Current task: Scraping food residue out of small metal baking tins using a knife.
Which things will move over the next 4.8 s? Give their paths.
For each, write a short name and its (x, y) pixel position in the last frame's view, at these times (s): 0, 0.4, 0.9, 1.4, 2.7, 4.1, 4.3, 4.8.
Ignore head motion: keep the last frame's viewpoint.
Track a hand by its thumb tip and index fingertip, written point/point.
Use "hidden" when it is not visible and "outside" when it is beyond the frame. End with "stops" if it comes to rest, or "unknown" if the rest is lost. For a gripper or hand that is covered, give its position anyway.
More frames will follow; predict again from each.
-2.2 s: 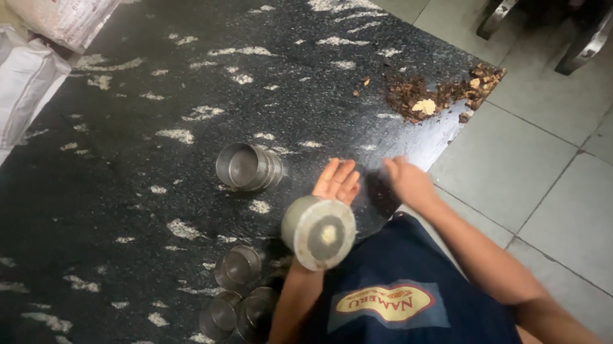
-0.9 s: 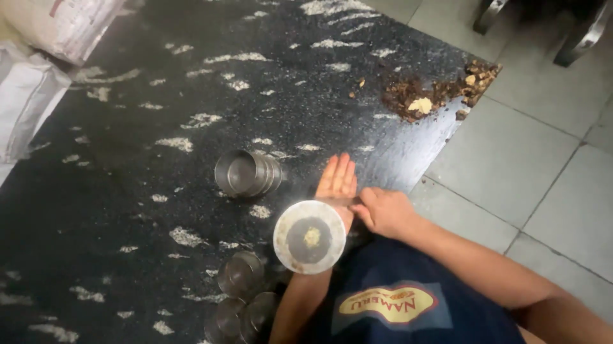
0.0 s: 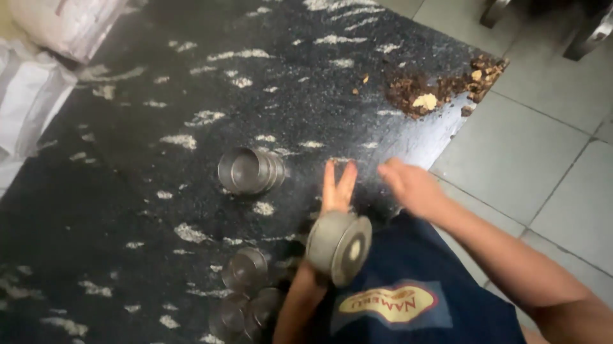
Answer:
small round metal baking tin: (339, 247) (339, 249) (339, 248) (302, 243) (319, 207) (300, 222) (315, 216) (320, 203)
black-handled knife: hidden hidden (358, 186) hidden (355, 231) (412, 137) (447, 109) (448, 134)
left hand: (366, 214)/(337, 168) (344, 195)/(337, 166) (348, 211)/(299, 168) (315, 209)/(298, 162) (331, 211)/(346, 209) (322, 214)/(328, 201) (323, 222)/(329, 208) (315, 216)/(321, 202)
right hand: (381, 168)/(389, 177) (373, 176)/(390, 177) (364, 193)/(381, 191) (369, 198)/(375, 197) (361, 243)/(376, 232) (411, 145)/(409, 151) (446, 111)/(442, 130) (448, 133)/(450, 152)

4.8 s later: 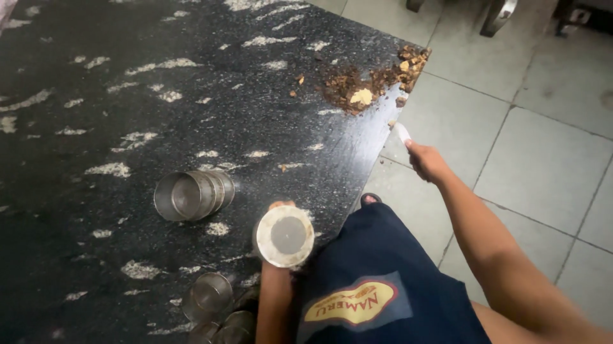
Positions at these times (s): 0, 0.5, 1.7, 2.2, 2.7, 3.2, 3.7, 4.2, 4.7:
small round metal baking tin: (284, 236) (298, 212) (293, 211) (288, 217) (291, 216) (291, 213) (293, 231) (261, 213) (275, 206)
black-handled knife: (409, 143) (371, 193) (313, 225) (320, 230) (328, 232) (333, 229) (313, 244) (337, 232) (337, 202)
left hand: (279, 253)/(285, 234) (287, 215)/(290, 202) (294, 225)/(257, 203) (288, 238)/(257, 221) (292, 239)/(263, 217) (291, 236)/(265, 213) (294, 233)/(288, 206) (267, 215)/(241, 193) (280, 220)/(266, 200)
right hand: (408, 142)/(411, 161) (382, 189)/(377, 194) (314, 230)/(308, 208) (315, 242)/(300, 211) (320, 241)/(304, 207) (324, 239)/(309, 207) (336, 246)/(299, 230) (340, 232)/(345, 234) (341, 211)/(335, 200)

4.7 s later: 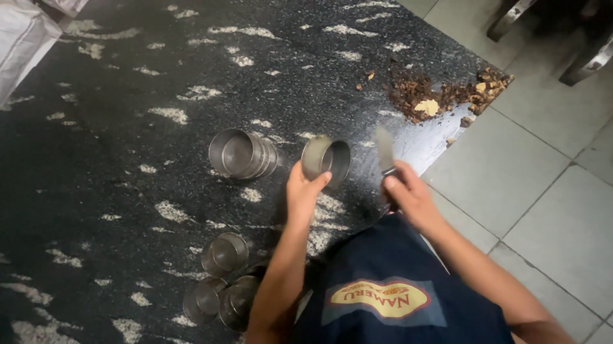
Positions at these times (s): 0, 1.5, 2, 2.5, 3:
small round metal baking tin: (326, 162) (312, 145) (314, 152) (308, 160) (320, 165)
black-handled knife: (388, 170) (385, 177) (401, 160) (386, 159) (375, 169)
left hand: (328, 175)/(318, 155) (319, 169)/(290, 141) (310, 179)/(287, 147) (299, 191)/(284, 153) (306, 196)/(294, 156)
right hand: (391, 178)/(384, 169) (381, 201)/(367, 176) (399, 187)/(402, 165) (391, 165)/(390, 157) (384, 178)/(382, 168)

